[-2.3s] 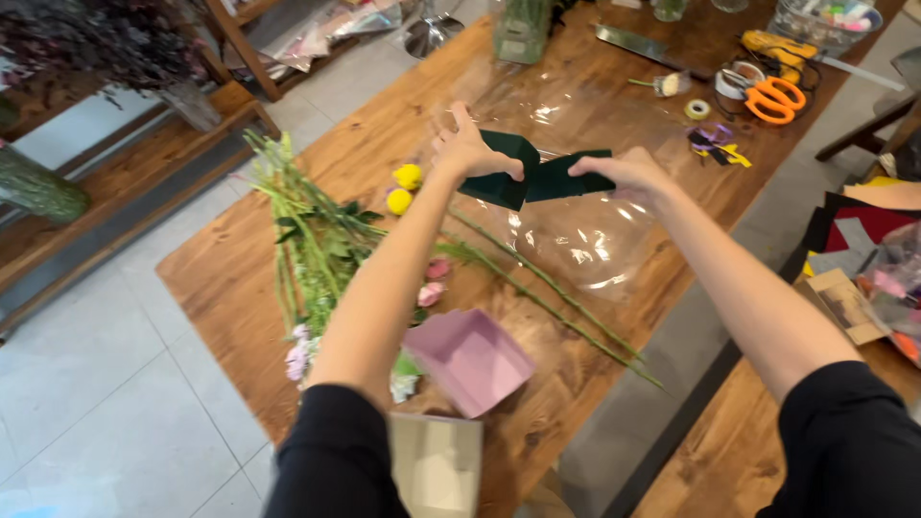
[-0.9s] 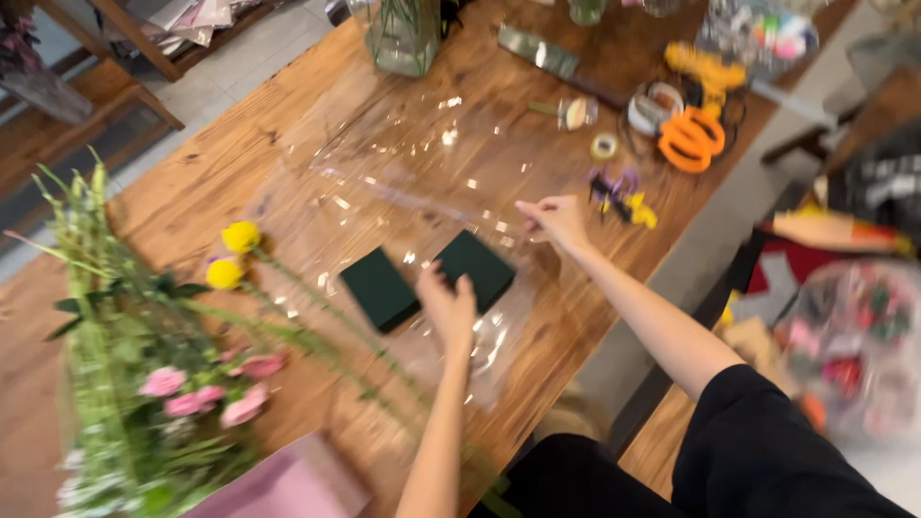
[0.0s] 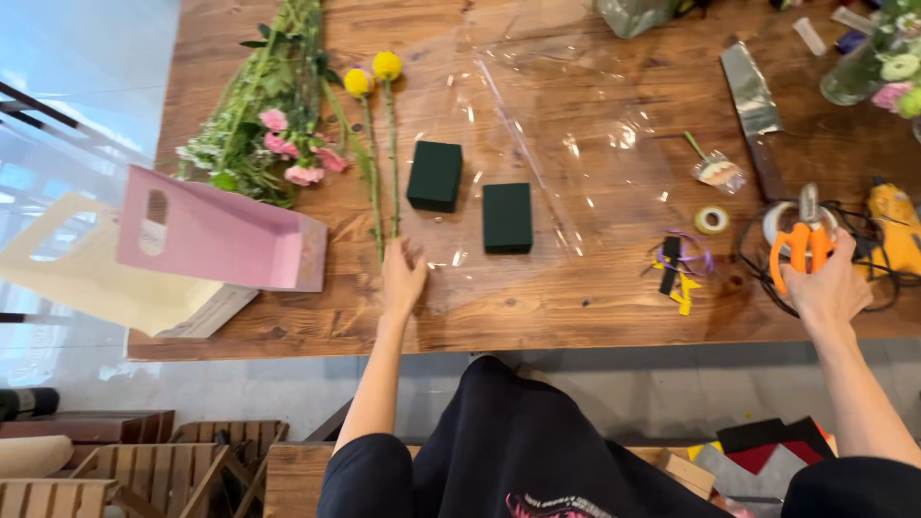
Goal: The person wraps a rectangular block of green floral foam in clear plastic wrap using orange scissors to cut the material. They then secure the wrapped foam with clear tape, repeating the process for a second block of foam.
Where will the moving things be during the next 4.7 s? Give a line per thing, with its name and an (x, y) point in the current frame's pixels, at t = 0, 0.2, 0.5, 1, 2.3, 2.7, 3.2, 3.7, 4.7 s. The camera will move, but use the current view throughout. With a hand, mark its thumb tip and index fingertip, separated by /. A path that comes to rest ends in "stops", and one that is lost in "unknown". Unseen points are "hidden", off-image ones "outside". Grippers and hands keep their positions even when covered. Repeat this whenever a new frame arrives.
green floral foam block: (435, 176) (421, 167) (417, 144) stops
green floral foam block: (507, 217) (507, 217) (507, 217) (475, 202) (446, 238) stops
orange-handled scissors: (804, 239) (679, 228) (581, 228) (582, 222) (520, 254) (521, 251) (599, 320) (575, 323) (577, 310)
left hand: (422, 256)/(409, 238) (462, 201)/(404, 166) (443, 183)/(404, 137) (498, 252)/(506, 174) (437, 284)/(436, 285) (441, 282)/(440, 288) (473, 288)/(475, 291) (511, 268)/(514, 275) (527, 270)/(526, 279)
right hand: (785, 268)/(840, 232) (649, 245)/(673, 208) (549, 238)/(568, 208) (556, 231)/(566, 197) (476, 268)/(492, 246) (476, 259)/(490, 240) (568, 275)/(555, 317) (547, 278)/(537, 315) (539, 265)/(538, 301)

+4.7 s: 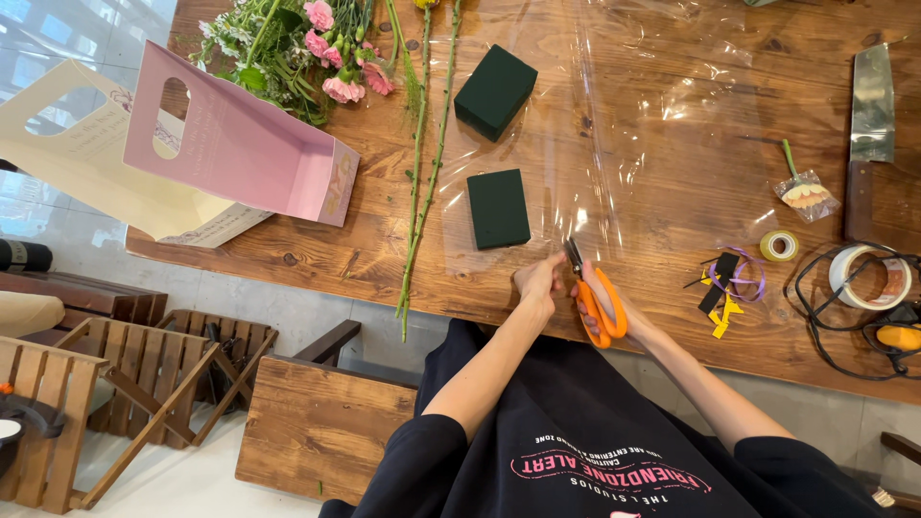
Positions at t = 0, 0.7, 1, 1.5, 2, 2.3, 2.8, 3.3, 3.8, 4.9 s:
orange-handled scissors: (593, 295) (589, 292) (585, 284) (586, 281) (580, 264) (576, 253) (574, 229) (572, 201) (584, 162) (585, 115)
large clear plastic wrap sheet: (597, 129) (598, 129) (597, 127) (596, 127) (594, 128) (590, 128) (591, 129) (590, 122) (588, 113) (589, 106)
left hand: (564, 253)/(560, 261) (564, 255)/(563, 264) (565, 255)/(562, 265) (567, 250)/(561, 262) (565, 249)/(565, 260) (564, 250)/(564, 261) (565, 256)/(567, 263) (561, 259)/(564, 267) (571, 246)/(560, 259) (542, 175)/(537, 166)
right hand: (586, 258)/(572, 293) (586, 253)/(569, 294) (579, 245)/(566, 287) (578, 242)/(568, 284) (571, 224)/(563, 269) (569, 216)/(559, 263) (564, 191)/(555, 238) (562, 159)/(553, 209) (557, 131)/(567, 181) (557, 114)/(581, 152)

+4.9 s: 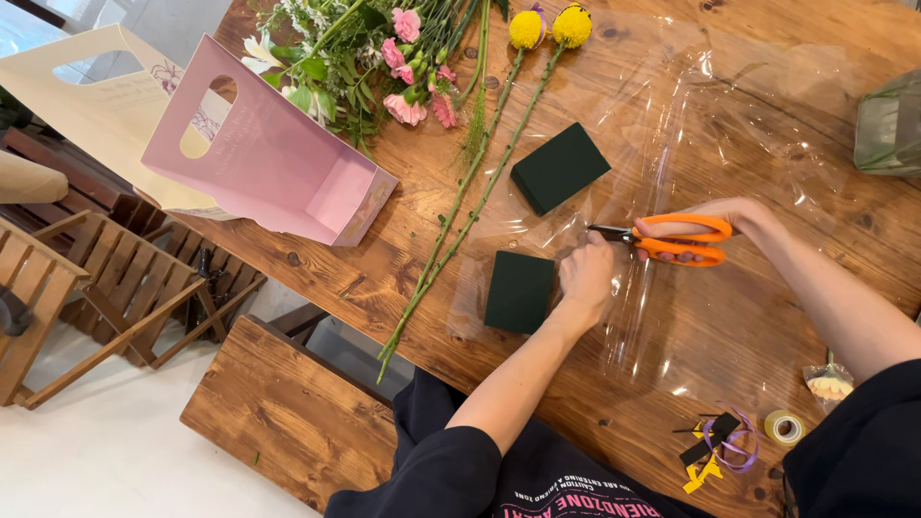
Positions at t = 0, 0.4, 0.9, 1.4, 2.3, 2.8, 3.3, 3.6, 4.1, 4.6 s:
orange-handled scissors: (665, 239) (648, 231) (630, 224) (588, 216) (547, 234) (514, 224) (707, 288) (710, 310) stops
large clear plastic wrap sheet: (666, 201) (666, 193) (669, 180) (671, 175) (677, 178) (676, 179) (692, 212) stops
left hand: (591, 255)/(589, 243) (594, 255)/(593, 247) (606, 247)/(594, 243) (596, 259)/(594, 248) (608, 264)/(606, 258) (607, 263)/(603, 254) (464, 274)/(457, 255) (466, 273)/(463, 252) (482, 265)/(497, 265) (487, 278)/(501, 259)
right hand: (635, 220)/(643, 262) (604, 226)/(624, 256) (590, 224)/(617, 245) (548, 228)/(579, 239) (502, 249)/(554, 245) (472, 242)/(520, 237) (693, 301)/(724, 274) (632, 293)/(647, 269) (582, 280)/(574, 263) (577, 279)/(563, 277)

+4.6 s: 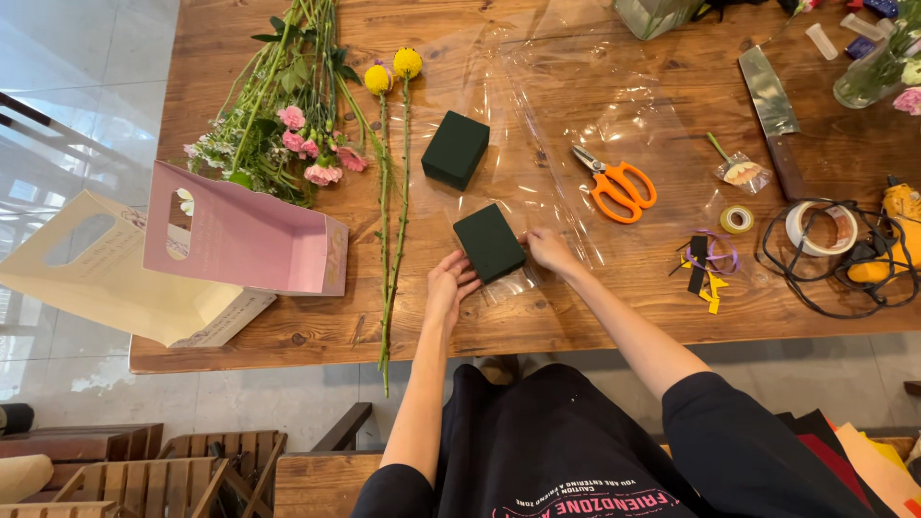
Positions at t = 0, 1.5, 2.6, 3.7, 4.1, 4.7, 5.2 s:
green floral foam block: (489, 242) (549, 318) (541, 333) (541, 331) (542, 331) (547, 343) (546, 341)
small piece of clear plastic wrap: (494, 255) (535, 288) (532, 313) (535, 311) (534, 306) (536, 313) (531, 315)
left hand: (458, 268)/(460, 251) (484, 277)/(479, 278) (494, 315)/(490, 310) (508, 299)/(465, 236) (501, 294)/(507, 256) (506, 292)/(505, 285) (493, 316)/(500, 297)
right hand: (525, 233)/(515, 240) (553, 318)/(550, 253) (550, 335)/(540, 272) (551, 331)/(534, 268) (551, 332)/(535, 267) (560, 337)/(520, 273) (529, 329)/(483, 306)

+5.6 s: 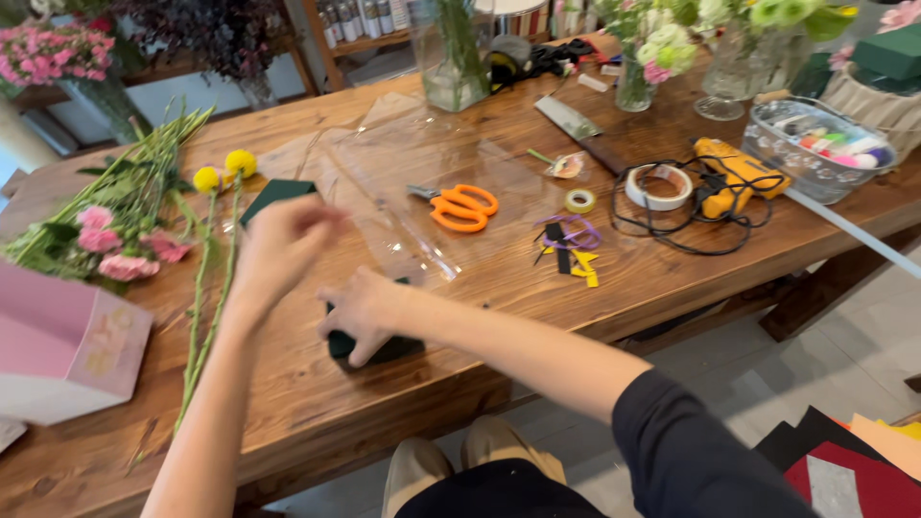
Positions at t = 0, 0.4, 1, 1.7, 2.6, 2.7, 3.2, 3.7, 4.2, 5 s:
green floral foam block: (371, 334) (367, 317) (364, 312) (376, 319) stops
small roll of clear yellowish tape: (578, 200) (580, 195) (586, 145) (341, 198) (324, 270) (325, 269) (324, 268) (341, 264) (332, 254) (347, 271)
small piece of clear plastic wrap: (377, 350) (369, 335) (366, 333) (382, 340) stops
purple ribbon loop: hidden (575, 225) (581, 210) (454, 262) stops
left hand: (328, 227)/(349, 216) (582, 187)/(581, 177) (593, 152)/(584, 161) (344, 201)/(340, 204) (330, 267)/(337, 276) (329, 270)/(338, 277) (326, 266)/(317, 259) (351, 250)/(340, 245) (330, 258)/(326, 248) (351, 269)/(353, 262)
right hand: (356, 362)/(327, 339) (341, 360)/(319, 330) (348, 350)/(325, 315) (370, 341)/(329, 322) (371, 345)/(334, 325) (372, 344)/(335, 324) (376, 342)/(338, 324) (377, 344)/(338, 325) stops

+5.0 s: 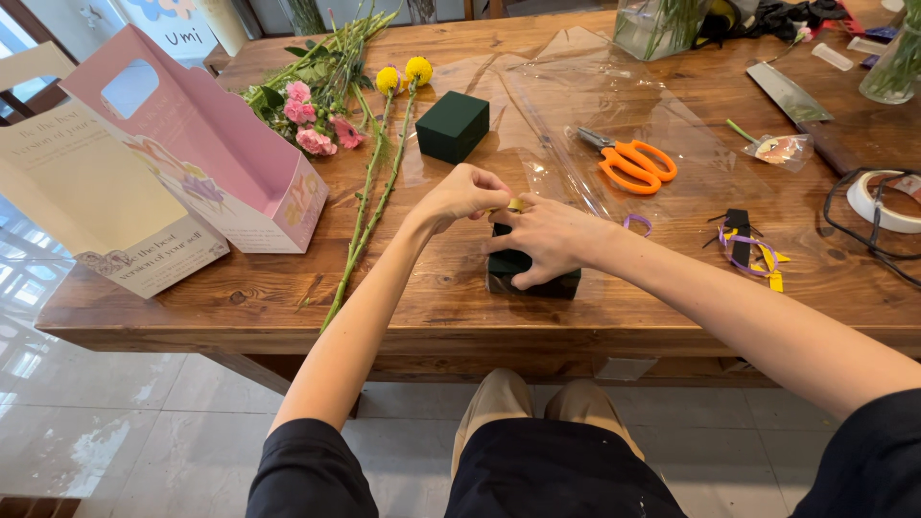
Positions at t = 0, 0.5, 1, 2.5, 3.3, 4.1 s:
left hand: (512, 204)/(514, 197) (498, 208)/(512, 199) (493, 211)/(511, 200) (491, 206)/(507, 197) (492, 209)/(503, 216) (503, 213)/(498, 213)

